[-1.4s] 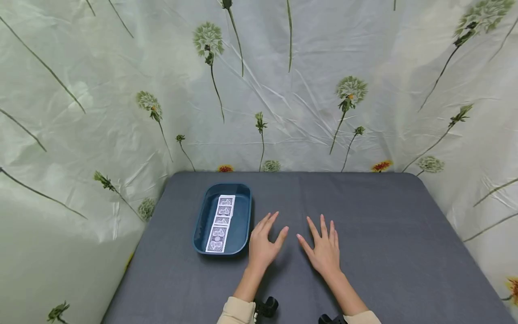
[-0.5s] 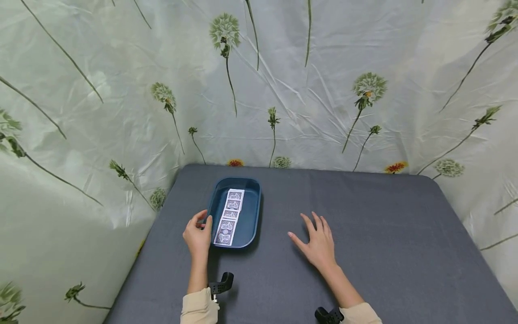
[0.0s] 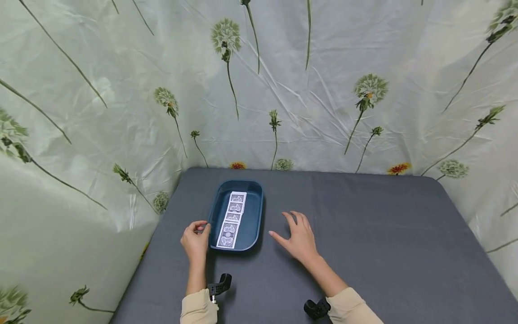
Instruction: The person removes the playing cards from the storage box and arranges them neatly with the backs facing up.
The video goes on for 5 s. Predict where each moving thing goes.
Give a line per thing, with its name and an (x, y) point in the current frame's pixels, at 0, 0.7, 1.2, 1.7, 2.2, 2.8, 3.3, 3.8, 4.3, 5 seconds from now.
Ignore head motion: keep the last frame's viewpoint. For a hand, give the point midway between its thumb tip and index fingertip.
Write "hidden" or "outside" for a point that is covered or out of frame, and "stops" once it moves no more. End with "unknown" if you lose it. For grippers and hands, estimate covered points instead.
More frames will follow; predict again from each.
right hand: (275, 224) (250, 217) (233, 228) (227, 235) (225, 236) (226, 235) (225, 235) (223, 234) (223, 234) (223, 229)

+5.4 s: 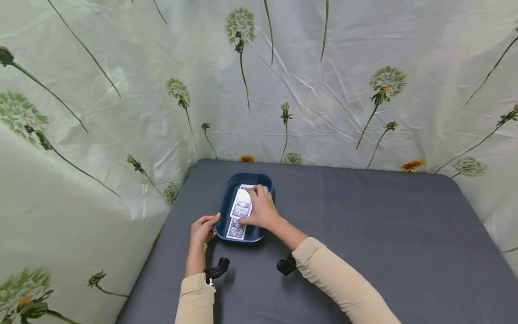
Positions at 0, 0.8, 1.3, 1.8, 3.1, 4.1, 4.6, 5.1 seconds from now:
blue-backed playing card: (242, 203) (297, 203) (295, 214) (295, 216) (291, 212) stops
right hand: (240, 206) (295, 205) (292, 217) (291, 217) (263, 209) (235, 220) (236, 228) (236, 229)

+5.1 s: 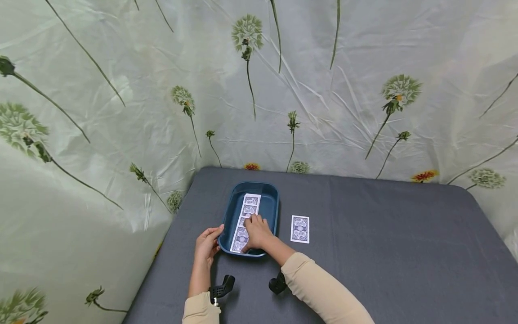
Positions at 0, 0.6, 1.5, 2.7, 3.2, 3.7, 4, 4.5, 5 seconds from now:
blue-backed playing card: (240, 238) (240, 239) (240, 239) (239, 230) (254, 219) (295, 218) (311, 215) (329, 230) (325, 231)
right hand: (240, 240) (240, 240) (237, 241) (236, 232) (250, 220) (292, 218) (308, 217) (325, 231) (322, 232)

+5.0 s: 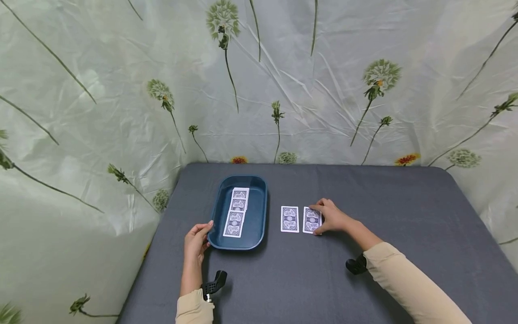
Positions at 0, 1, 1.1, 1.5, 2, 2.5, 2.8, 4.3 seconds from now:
right hand: (310, 222) (310, 219) (309, 219) (301, 212) (278, 206) (250, 208) (239, 212) (226, 225)

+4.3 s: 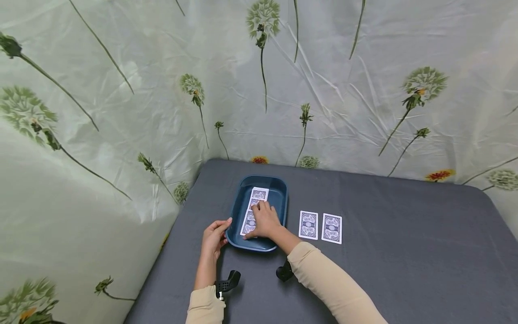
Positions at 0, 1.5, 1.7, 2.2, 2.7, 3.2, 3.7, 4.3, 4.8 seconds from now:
blue-backed playing card: (249, 223) (247, 232) (247, 233) (246, 233) (248, 217) (284, 207) (338, 212) (360, 235) (360, 234)
right hand: (245, 224) (241, 234) (240, 234) (240, 234) (243, 218) (278, 208) (331, 212) (353, 235) (354, 235)

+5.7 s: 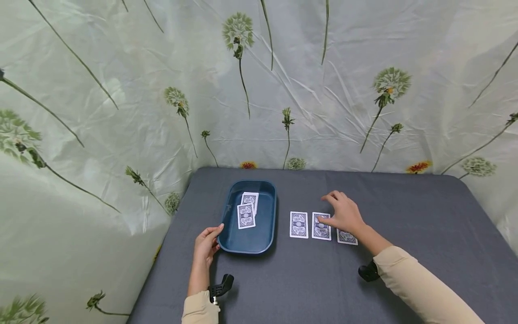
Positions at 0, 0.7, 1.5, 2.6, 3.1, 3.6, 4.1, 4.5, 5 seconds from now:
blue-backed playing card: (246, 216) (246, 216) (244, 217) (242, 225) (241, 230) (241, 234) (240, 238) (241, 238) (240, 228)
right hand: (317, 211) (265, 211) (237, 222) (239, 226) (239, 230) (237, 235) (237, 239) (238, 240) (236, 229)

